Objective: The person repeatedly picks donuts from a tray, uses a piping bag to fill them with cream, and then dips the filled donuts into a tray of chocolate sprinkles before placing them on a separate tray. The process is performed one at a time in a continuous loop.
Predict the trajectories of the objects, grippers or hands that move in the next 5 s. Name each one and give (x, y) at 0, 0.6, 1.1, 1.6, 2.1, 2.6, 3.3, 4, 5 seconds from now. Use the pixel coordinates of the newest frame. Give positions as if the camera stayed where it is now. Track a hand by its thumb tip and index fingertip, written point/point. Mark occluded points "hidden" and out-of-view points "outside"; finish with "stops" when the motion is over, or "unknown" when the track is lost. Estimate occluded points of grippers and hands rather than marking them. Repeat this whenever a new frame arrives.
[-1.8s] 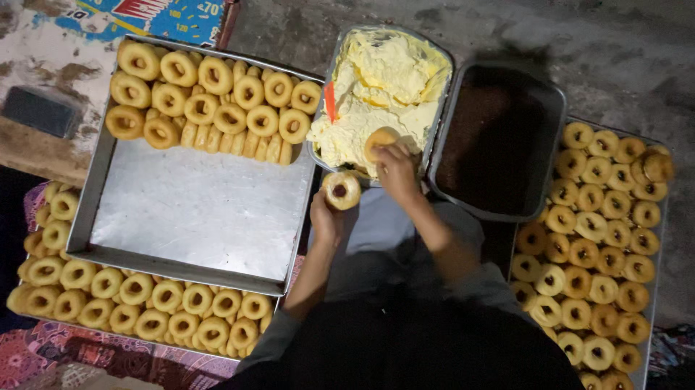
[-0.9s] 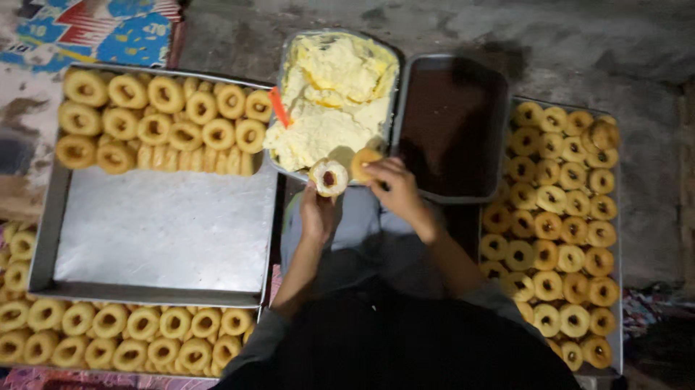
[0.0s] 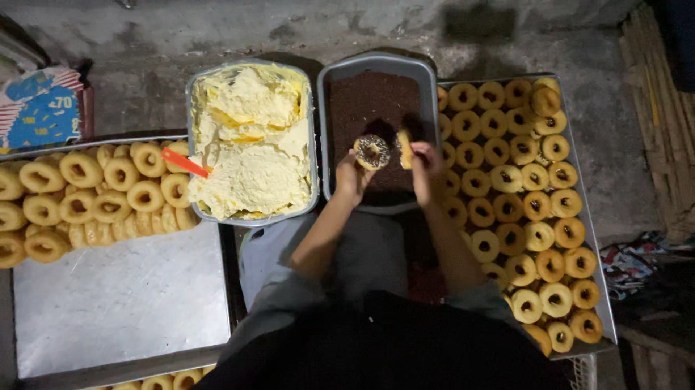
golden ring donut: (371, 152) (420, 142) hidden hidden hidden hidden hidden hidden hidden
golden ring donut: (405, 149) (433, 137) (520, 106) (511, 108) stops
left hand: (351, 153)/(364, 150) (391, 153)/(391, 146) (225, 252)/(225, 247) (116, 311)/(103, 319) (13, 209)/outside (41, 214)/(5, 201) (72, 230)/(46, 224) (59, 191)/(53, 182) (103, 271)/(95, 258)
right hand: (414, 153)/(413, 144) (439, 137)/(432, 133) (529, 104)/(529, 104) (504, 135)/(516, 134) (461, 189)/(482, 191) (417, 203)/(422, 200) (433, 213)/(430, 202) (438, 239)/(440, 239) (431, 241)/(427, 237)

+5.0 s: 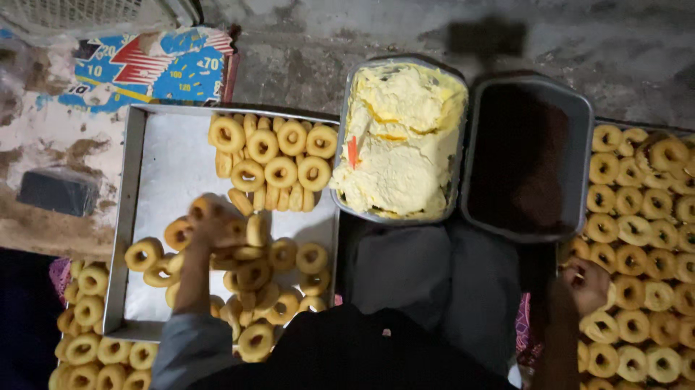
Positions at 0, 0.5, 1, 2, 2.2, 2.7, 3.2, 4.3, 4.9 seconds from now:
golden ring donut: hidden hidden hidden (404, 290) (405, 286) (397, 276) (363, 242) (365, 227) (388, 227)
golden ring donut: hidden hidden hidden (419, 274) (458, 263) (410, 274) (404, 184) (387, 233) (412, 218)
dark brown ring donut: (182, 233) (198, 320) stops
brown ring donut: (206, 211) (230, 230) stops
left hand: (233, 233)/(223, 219) (208, 234)/(184, 232) (197, 246)/(151, 252) (408, 275)/(396, 258) (382, 265)/(392, 262) (397, 278)/(393, 268) (339, 239)/(358, 229) (356, 233)/(369, 220) (376, 227)/(388, 216)
right hand: (576, 272)/(572, 267) (578, 265)/(579, 262) (583, 277)/(582, 274) (423, 277)/(417, 259) (462, 265)/(457, 244) (426, 269)/(417, 260) (401, 200)/(400, 187) (396, 251)/(389, 241) (413, 236)/(413, 221)

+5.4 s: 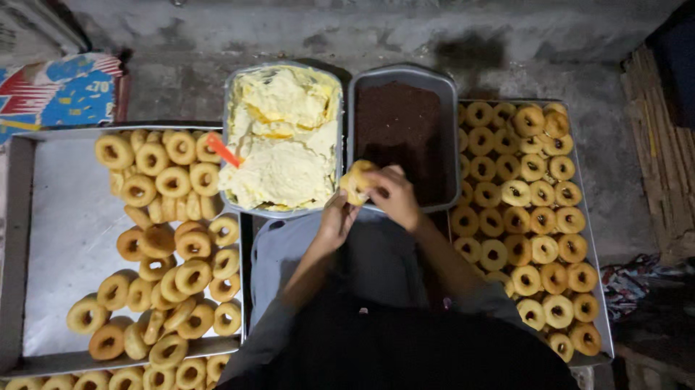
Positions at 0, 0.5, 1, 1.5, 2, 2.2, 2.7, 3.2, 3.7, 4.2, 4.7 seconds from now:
golden ring donut: (352, 190) (389, 148) (397, 162) hidden hidden hidden hidden hidden hidden hidden hidden
golden ring donut: (364, 175) (417, 169) (405, 147) (508, 126) (496, 121) stops
golden ring donut: hidden hidden hidden hidden hidden hidden hidden (245, 256) (279, 275) (267, 250) (263, 234)
golden brown ring donut: hidden hidden hidden hidden hidden hidden hidden (234, 239) (295, 275) (275, 229) (261, 217)
left hand: (343, 191)/(353, 185) (384, 154)/(381, 148) (387, 152)/(399, 150) (287, 237)/(285, 233) (270, 277)/(279, 276) (275, 285)/(281, 288) (198, 237)/(174, 226) (241, 257)/(219, 234) (266, 261)/(292, 247) (241, 246)/(251, 231) (240, 230)/(258, 218)
right hand: (370, 190)/(370, 176) (429, 170)/(425, 160) (425, 147)/(434, 135) (518, 136)/(507, 134) (514, 131)/(508, 130) (511, 147)/(507, 145) (467, 211)/(465, 209) (331, 259)/(330, 238) (299, 267)/(290, 250) (280, 238)/(279, 222) (272, 234)/(263, 224)

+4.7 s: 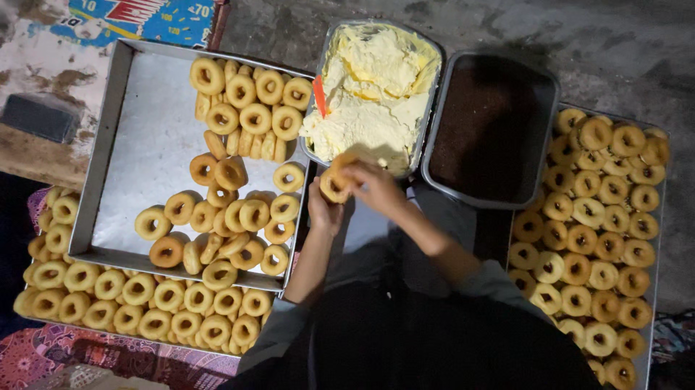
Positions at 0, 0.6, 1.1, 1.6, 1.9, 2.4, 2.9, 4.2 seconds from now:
golden ring donut: (335, 186) (339, 188) (341, 183) (444, 163) (464, 138) (465, 149) hidden hidden
golden brown ring donut: (345, 168) (377, 145) (387, 180) (500, 162) (510, 160) (554, 121) (592, 144) (575, 133)
left hand: (315, 177)/(333, 170) (320, 184)/(336, 174) (321, 179)/(339, 169) (444, 161)/(440, 163) (459, 145)/(459, 140) (463, 137)/(475, 135) (447, 135)/(443, 122) (367, 212)/(356, 205)
right hand: (351, 187)/(346, 175) (371, 160)/(367, 151) (380, 196)/(375, 182) (477, 173)/(481, 160) (509, 172)/(502, 162) (501, 146)/(511, 135) (584, 153)/(575, 147) (569, 138)/(561, 133)

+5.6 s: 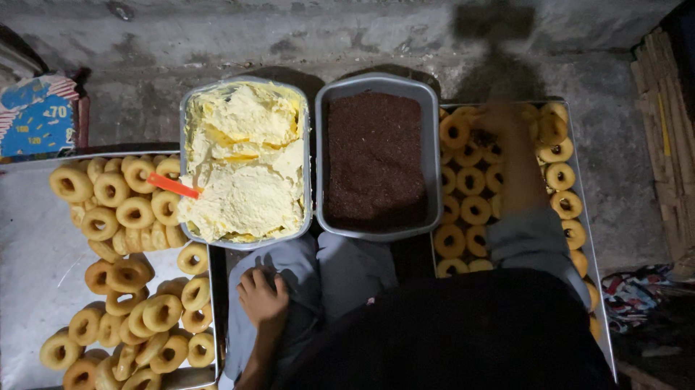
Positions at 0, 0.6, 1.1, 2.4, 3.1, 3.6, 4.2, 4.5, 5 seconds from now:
golden ring donut: hidden hidden hidden hidden hidden hidden (174, 271) (232, 286) (235, 278)
golden ring donut: hidden hidden hidden hidden hidden hidden (180, 264) (260, 263) (250, 272)
left hand: (279, 276)/(264, 271) (278, 275)/(264, 269) (279, 273)/(263, 268) (221, 285)/(217, 283) (173, 253)/(152, 259) (175, 254)/(146, 253) (186, 271)/(174, 252) (228, 280)/(220, 264) (211, 270)/(241, 257)
right hand: (480, 117)/(492, 117) (485, 136)/(500, 131) (449, 211)/(466, 203) (431, 223)/(453, 213) (385, 260)/(394, 253) (281, 283)/(281, 275) (257, 281)/(253, 267) (262, 258)/(259, 242) (258, 273)/(254, 256)

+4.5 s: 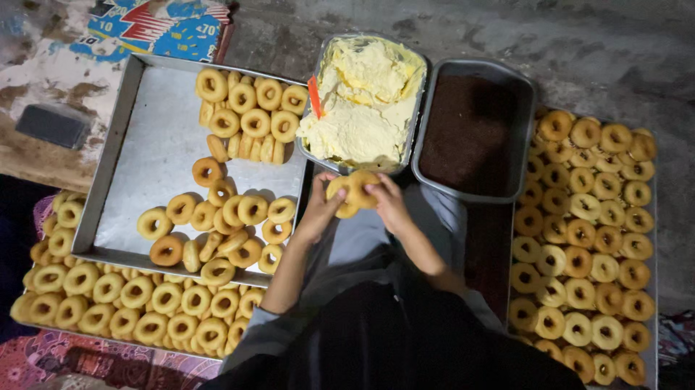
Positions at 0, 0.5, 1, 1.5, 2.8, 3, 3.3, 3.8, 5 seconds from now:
golden ring donut: (343, 197) (338, 197) (316, 184) (319, 166) (457, 134) (454, 131) (459, 141) hidden hidden
golden ring donut: (364, 188) (353, 193) (348, 125) (352, 120) (482, 152) (485, 152) (496, 122) (614, 177) (639, 168)
left hand: (344, 190)/(336, 177) (322, 184)/(347, 181) (292, 172)/(312, 173) (301, 166)/(315, 156) (454, 139)/(447, 135) (449, 133)/(447, 133) (448, 138)/(460, 135) (440, 148)/(430, 123) (274, 203)/(250, 191)
right hand: (370, 183)/(366, 172) (361, 196)/(359, 183) (344, 141)/(342, 125) (350, 134)/(345, 121) (483, 157)/(485, 149) (499, 157)/(495, 154) (492, 140)/(509, 122) (617, 180)/(608, 175) (580, 211)/(584, 213)

